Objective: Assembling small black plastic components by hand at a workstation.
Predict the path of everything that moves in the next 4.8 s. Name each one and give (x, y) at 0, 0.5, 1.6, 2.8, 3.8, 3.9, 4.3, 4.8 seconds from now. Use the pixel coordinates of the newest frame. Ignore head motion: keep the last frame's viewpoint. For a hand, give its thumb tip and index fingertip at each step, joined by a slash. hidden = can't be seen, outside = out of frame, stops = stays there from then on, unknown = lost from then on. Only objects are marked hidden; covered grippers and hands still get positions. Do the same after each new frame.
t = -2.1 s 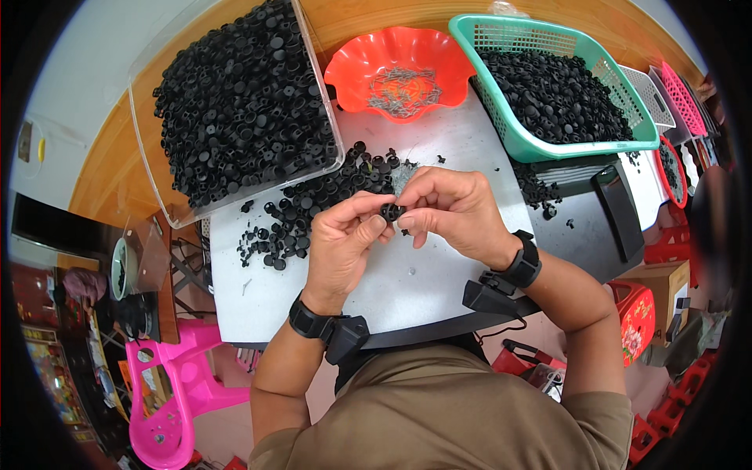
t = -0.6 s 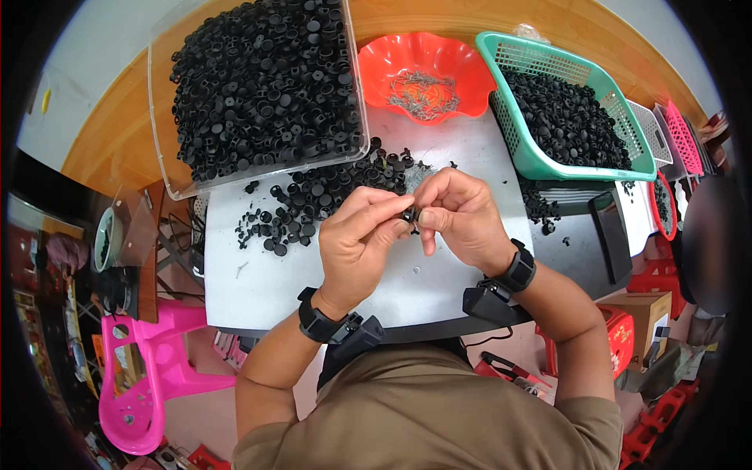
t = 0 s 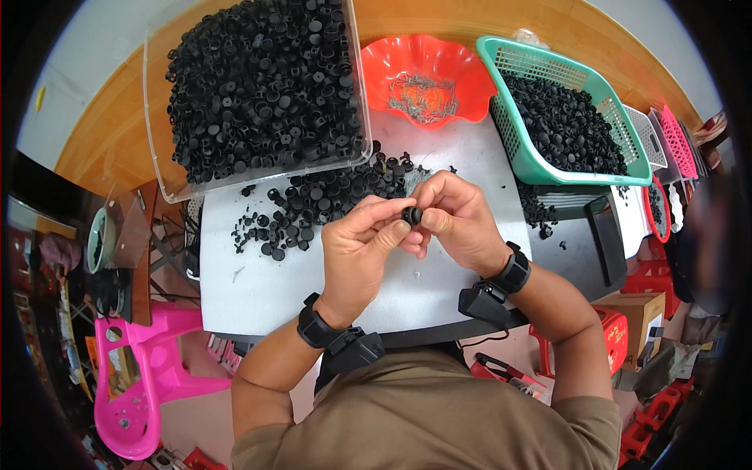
round black plastic cap assembly: (411, 215) (469, 171) hidden hidden hidden hidden hidden hidden
small black plastic disc insert: hidden hidden hidden (330, 259) (396, 224) (396, 223) stops
left hand: (407, 228)/(413, 204) (395, 220)/(405, 201) (290, 258)/(288, 243) (329, 269)/(327, 256) (391, 227)/(401, 215) (390, 226)/(401, 213) (385, 224)/(396, 211) (383, 223)/(395, 210)
right hand: (423, 218)/(427, 210) (471, 185)/(471, 166) (405, 229)/(402, 216) (432, 211)/(431, 199) (427, 209)/(420, 199) (424, 211)/(422, 203) (420, 211)/(423, 205) (426, 207)/(416, 197)

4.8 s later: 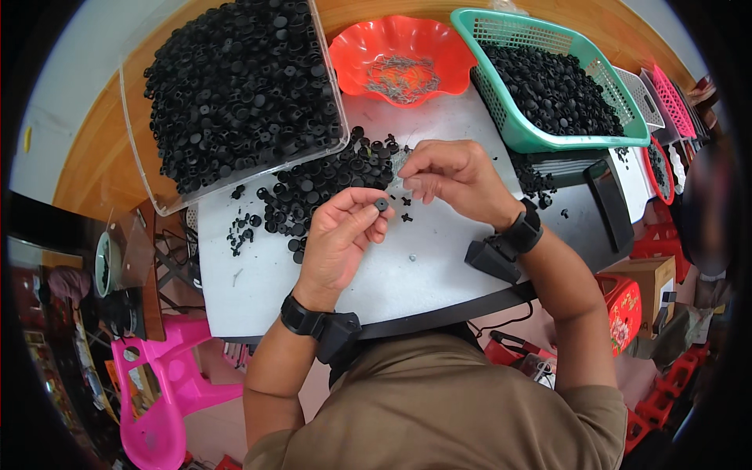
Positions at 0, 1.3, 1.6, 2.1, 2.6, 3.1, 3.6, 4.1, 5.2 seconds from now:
small black plastic disc insert: (381, 204) (385, 203) (404, 188) (407, 170) (397, 196) (406, 185) (406, 185) (399, 187) hidden
round black plastic cap: (298, 257) (298, 257) (298, 257) (298, 257) (328, 249) (393, 189) (393, 189) (385, 191) (392, 193)
left hand: (373, 208)/(384, 193) (378, 208)/(383, 197) (400, 226)/(398, 225) (294, 265)/(285, 257) (331, 249)/(328, 242) (386, 196)/(384, 183) (394, 205)/(392, 176) (380, 200)/(390, 177) (389, 203)/(398, 179)
right hand: (416, 187)/(404, 177) (396, 217)/(389, 196) (406, 196)/(403, 183) (414, 169)/(401, 163) (406, 201)/(394, 194) (413, 185)/(399, 177) (414, 187)/(402, 178) (410, 195)/(403, 181) (412, 196)/(408, 189)

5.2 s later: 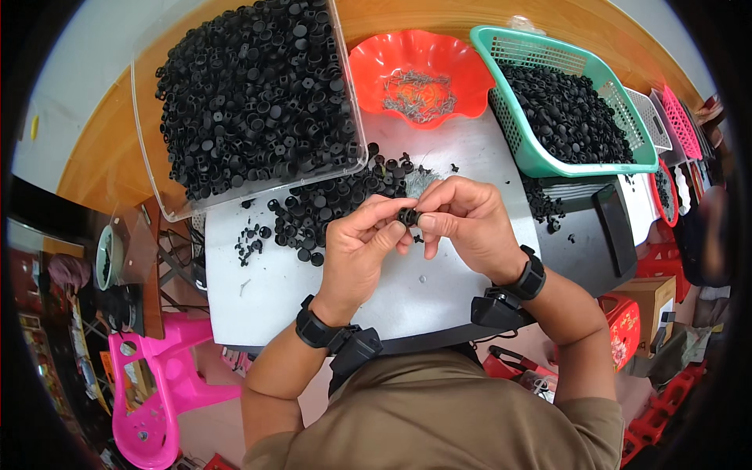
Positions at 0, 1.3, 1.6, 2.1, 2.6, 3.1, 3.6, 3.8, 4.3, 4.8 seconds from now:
round black plastic cap: (408, 217) (412, 221) (544, 125) hidden hidden hidden hidden hidden hidden hidden
round black plastic cap: hidden hidden hidden hidden hidden (344, 252) (364, 254) stops
small black plastic disc insert: hidden hidden hidden hidden hidden hidden (258, 244) (262, 243) (388, 237) (396, 234)
left hand: (403, 225)/(413, 201) (405, 222)/(419, 202) (330, 261)/(340, 246) (284, 281)/(281, 272) (309, 280)/(304, 266) (338, 262)/(339, 248) (264, 250)/(258, 232) (268, 248)/(261, 237) (394, 250)/(389, 233) (394, 240)/(398, 225)
right hand: (426, 220)/(422, 212) (416, 229)/(410, 206) (542, 135)/(539, 117) (439, 209)/(439, 207) (438, 224)/(438, 222) (415, 242)/(411, 238) (419, 234)/(415, 230) (420, 231)/(416, 227) (415, 243)/(406, 237) (416, 236)/(410, 234)

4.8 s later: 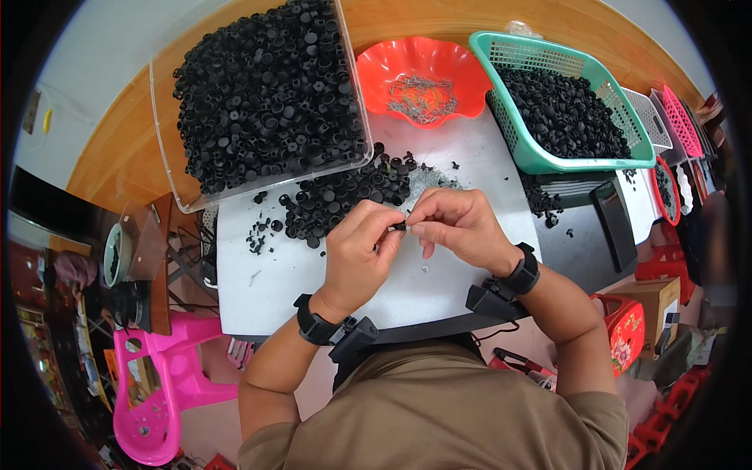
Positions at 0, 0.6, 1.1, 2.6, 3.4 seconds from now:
round black plastic cap: (369, 245) (369, 245) (369, 245) (409, 213) (415, 214)
small black plastic disc insert: (399, 226) (409, 226) (436, 193) (434, 207) hidden
left hand: (398, 232)/(402, 217) (409, 234)/(410, 219) (367, 233)/(366, 203) (410, 225)/(407, 199) (413, 227)/(412, 202)
right hand: (419, 228)/(413, 226) (418, 226)/(415, 212) (443, 186)/(435, 183) (438, 216)/(435, 200) (430, 219)/(424, 208)

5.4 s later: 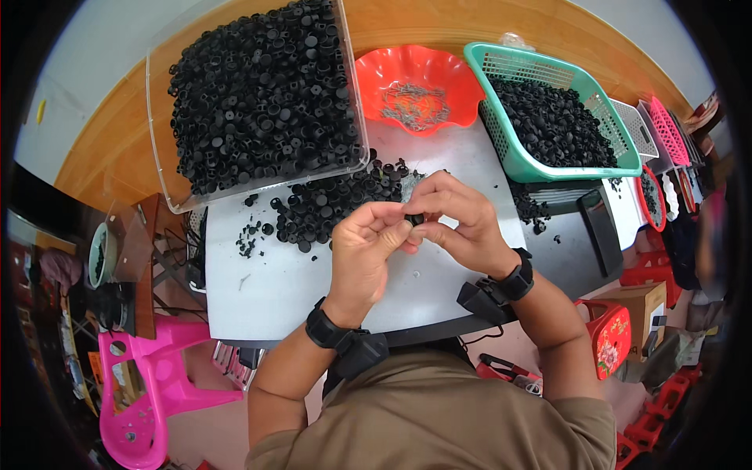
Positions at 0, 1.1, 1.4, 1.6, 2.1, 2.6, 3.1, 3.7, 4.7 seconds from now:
small black plastic disc insert: hidden hidden hidden hidden hidden hidden (330, 240) (408, 228) (409, 229)
left hand: (404, 224)/(409, 207) (318, 264)/(319, 261) (306, 258)/(308, 255) (316, 248)/(314, 238) (271, 243)/(268, 229) (273, 242)/(268, 230) (326, 246)/(326, 235) (411, 241)/(408, 216) (413, 241)/(409, 217)
right hand: (418, 225)/(416, 202) (416, 207)/(417, 198) (417, 206)/(417, 202) (421, 204)/(419, 202) (439, 202)/(436, 194) (443, 202)/(445, 201) (435, 222)/(432, 217) (425, 233)/(422, 231) (427, 224)/(418, 211)

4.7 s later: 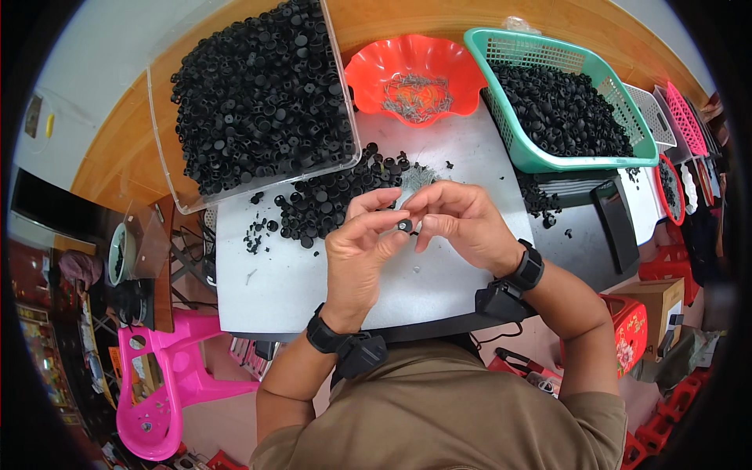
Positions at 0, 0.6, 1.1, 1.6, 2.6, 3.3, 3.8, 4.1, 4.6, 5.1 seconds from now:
small black plastic disc insert: (404, 226) (424, 219) (424, 209) (423, 214) (430, 202) (427, 209) (419, 216) hidden hidden hidden
round black plastic cap: (273, 226) (273, 226) (273, 226) (287, 232) (414, 216) (407, 210) (403, 213) (408, 217) stops
left hand: (409, 238)/(405, 213) (412, 223)/(421, 209) (297, 244)/(296, 229) (291, 240)/(286, 227) (414, 225)/(416, 200) (403, 222)/(405, 199) (396, 224)/(399, 199) (401, 228)/(402, 203) (407, 227)/(407, 202) (409, 229)/(412, 207)
right hand: (423, 221)/(414, 207) (430, 217)/(431, 208) (432, 210)/(428, 201) (432, 215)/(424, 205) (440, 206)/(428, 193) (435, 215)/(427, 201) (425, 224)/(422, 212) (421, 226)/(417, 213) (428, 220)/(418, 211) (426, 221)/(420, 217)

